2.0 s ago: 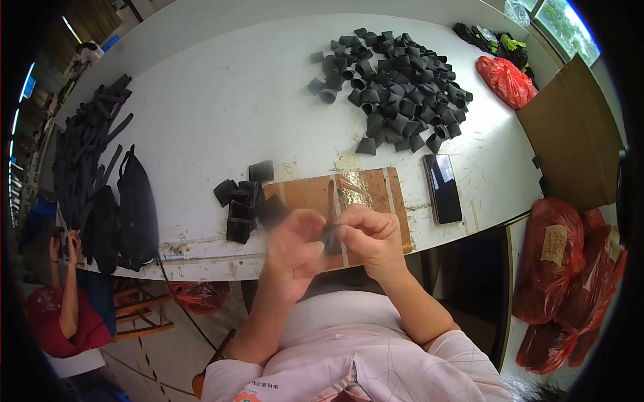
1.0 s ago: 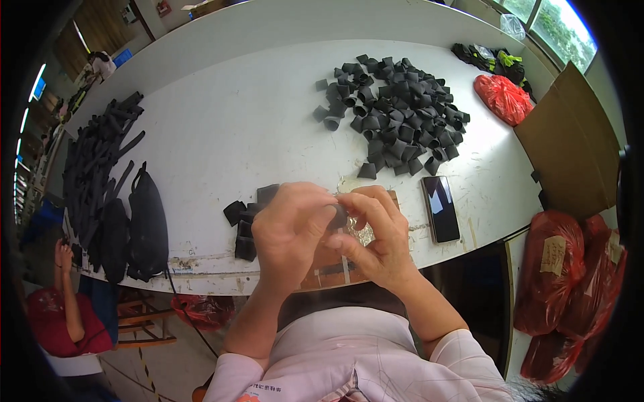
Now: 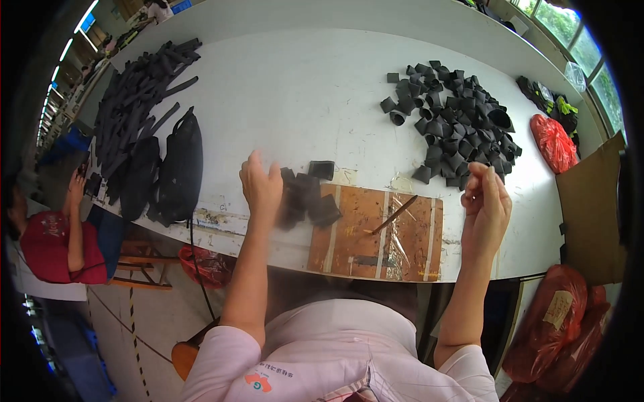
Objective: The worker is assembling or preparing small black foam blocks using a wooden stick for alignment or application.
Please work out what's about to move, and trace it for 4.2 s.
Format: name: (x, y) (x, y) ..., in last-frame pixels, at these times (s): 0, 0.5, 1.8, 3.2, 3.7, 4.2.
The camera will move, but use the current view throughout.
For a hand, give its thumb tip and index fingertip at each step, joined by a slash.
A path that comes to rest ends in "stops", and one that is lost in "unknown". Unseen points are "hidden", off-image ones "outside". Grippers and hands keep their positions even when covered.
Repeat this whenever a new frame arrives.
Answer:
small black foam sleeve: (313, 191) (328, 203) (389, 243) (399, 197) (400, 203) (403, 200)
left hand: (276, 166)/(266, 155) (312, 200)/(317, 197) (374, 245)/(374, 232) (366, 192)/(375, 185) (400, 205)/(404, 195) (394, 200)/(396, 192)
right hand: (487, 172)/(467, 174) (353, 245)/(360, 240) (392, 238)/(394, 237) (399, 217)/(409, 203) (402, 218)/(410, 207) (403, 212)/(408, 203)

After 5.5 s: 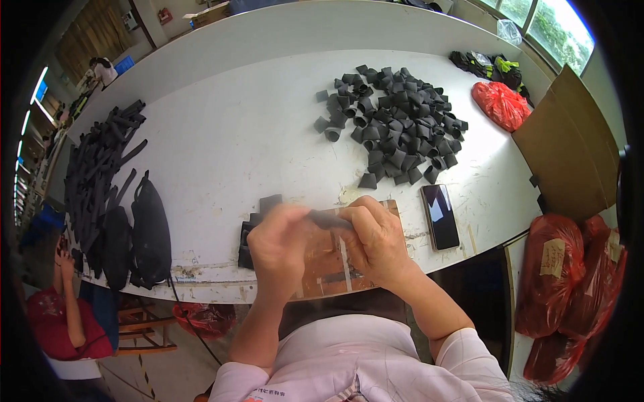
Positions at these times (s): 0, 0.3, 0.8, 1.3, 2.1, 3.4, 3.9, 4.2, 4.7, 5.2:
small black foam sleeve: (327, 219) (333, 221) (317, 224) (314, 224) (336, 245) hidden hidden hidden hidden hidden
small black foam sleeve: hidden hidden hidden hidden hidden hidden hidden hidden (310, 257) (326, 262)
left hand: (311, 218)/(313, 217) (321, 216)/(324, 214) (296, 221)/(306, 218) (292, 226)/(303, 219) (336, 262)/(330, 253) (243, 230)/(240, 224) (247, 229)/(242, 228) (243, 229)/(238, 228) (282, 244)/(280, 246) (307, 253)/(314, 256)
right hand: (340, 227)/(344, 220) (333, 234)/(343, 221) (346, 247)/(338, 227) (340, 240)/(344, 230) (355, 258)/(347, 273) (428, 172)/(424, 168) (358, 276)/(356, 273) (332, 283)/(329, 277) (309, 274)/(318, 263) (338, 269)/(335, 258)

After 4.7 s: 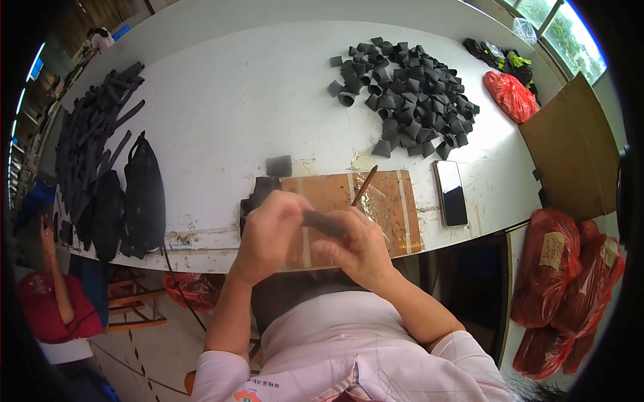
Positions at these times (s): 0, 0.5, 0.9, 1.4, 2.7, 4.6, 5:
small black foam sleeve: (324, 223) (340, 230) (352, 231) (340, 222) (343, 224) (344, 179) (342, 176)
left hand: (294, 207)/(291, 210) (321, 218)/(327, 222) (340, 233)/(339, 231) (328, 226)/(328, 220) (337, 227)/(337, 225) (314, 170)/(326, 168) (308, 176)/(320, 172)
right hand: (322, 241)/(331, 230) (351, 237)/(349, 226) (344, 247)/(354, 222) (347, 232)/(351, 225) (346, 229)/(352, 224) (361, 192)/(359, 177) (363, 186)/(361, 164)

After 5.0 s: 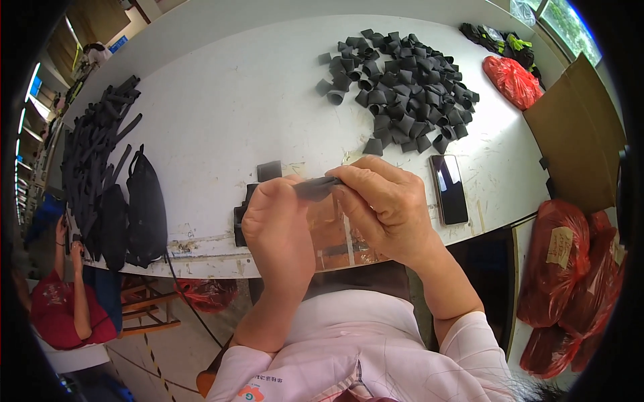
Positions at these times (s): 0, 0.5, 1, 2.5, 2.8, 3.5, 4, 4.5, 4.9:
small black foam sleeve: (316, 187) (342, 183) (321, 197) (350, 230) (356, 220) hidden hidden hidden hidden
small black foam sleeve: (269, 171) (269, 171) (269, 171) (269, 171) (269, 171) (263, 165) (319, 258) (338, 244) (314, 210)
left hand: (280, 189)/(293, 184) (327, 191)/(321, 184) (329, 194)/(325, 186) (340, 247)/(336, 254) (332, 240)/(329, 246) (252, 177)/(251, 176) (289, 244)/(302, 240) (319, 242)/(317, 241) (306, 211)/(302, 217)
right hand: (339, 195)/(335, 173) (340, 211)/(340, 182) (333, 197)/(339, 191) (362, 248)/(370, 241) (374, 229)/(377, 230) (333, 252)/(336, 245) (314, 244)/(315, 235) (290, 237)/(290, 221) (292, 225)/(297, 216)

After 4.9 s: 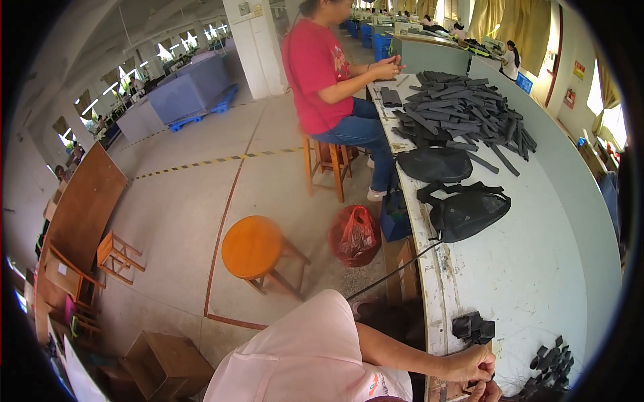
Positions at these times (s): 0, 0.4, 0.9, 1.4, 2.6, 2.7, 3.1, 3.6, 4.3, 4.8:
small black foam sleeve: (483, 380) (488, 376) (488, 373) hidden hidden hidden outside (498, 393) hidden hidden
left hand: (486, 377)/(482, 375) (488, 371)/(484, 372) (480, 370)/(484, 367) (476, 385)/(485, 379) (472, 396)/(476, 395) outside (472, 399)/(477, 399) (510, 384)/(514, 383) (519, 394)/(515, 391) (519, 398)/outside
right hand: (483, 372)/(485, 372) (488, 378)/(488, 377) (481, 380)/(487, 369) (482, 390)/(481, 376) outside outside outside (509, 396)/(501, 397) (484, 272)/(475, 266) (476, 266)/(467, 259)

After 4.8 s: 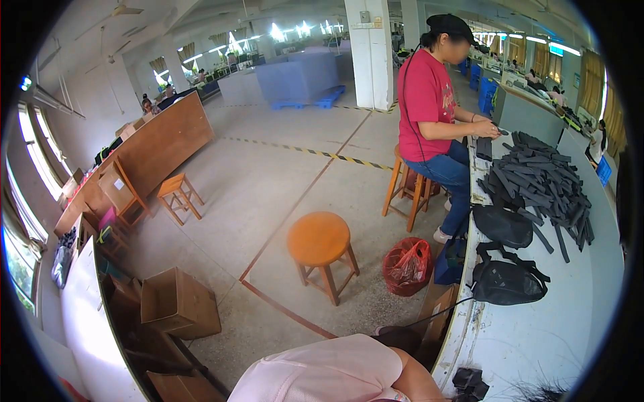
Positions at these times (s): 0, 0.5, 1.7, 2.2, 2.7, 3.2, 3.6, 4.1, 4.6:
right hand: (502, 325)/(497, 317) (494, 316)/(491, 308) (483, 296)/(481, 289) (479, 289)/(477, 283) outside outside stops

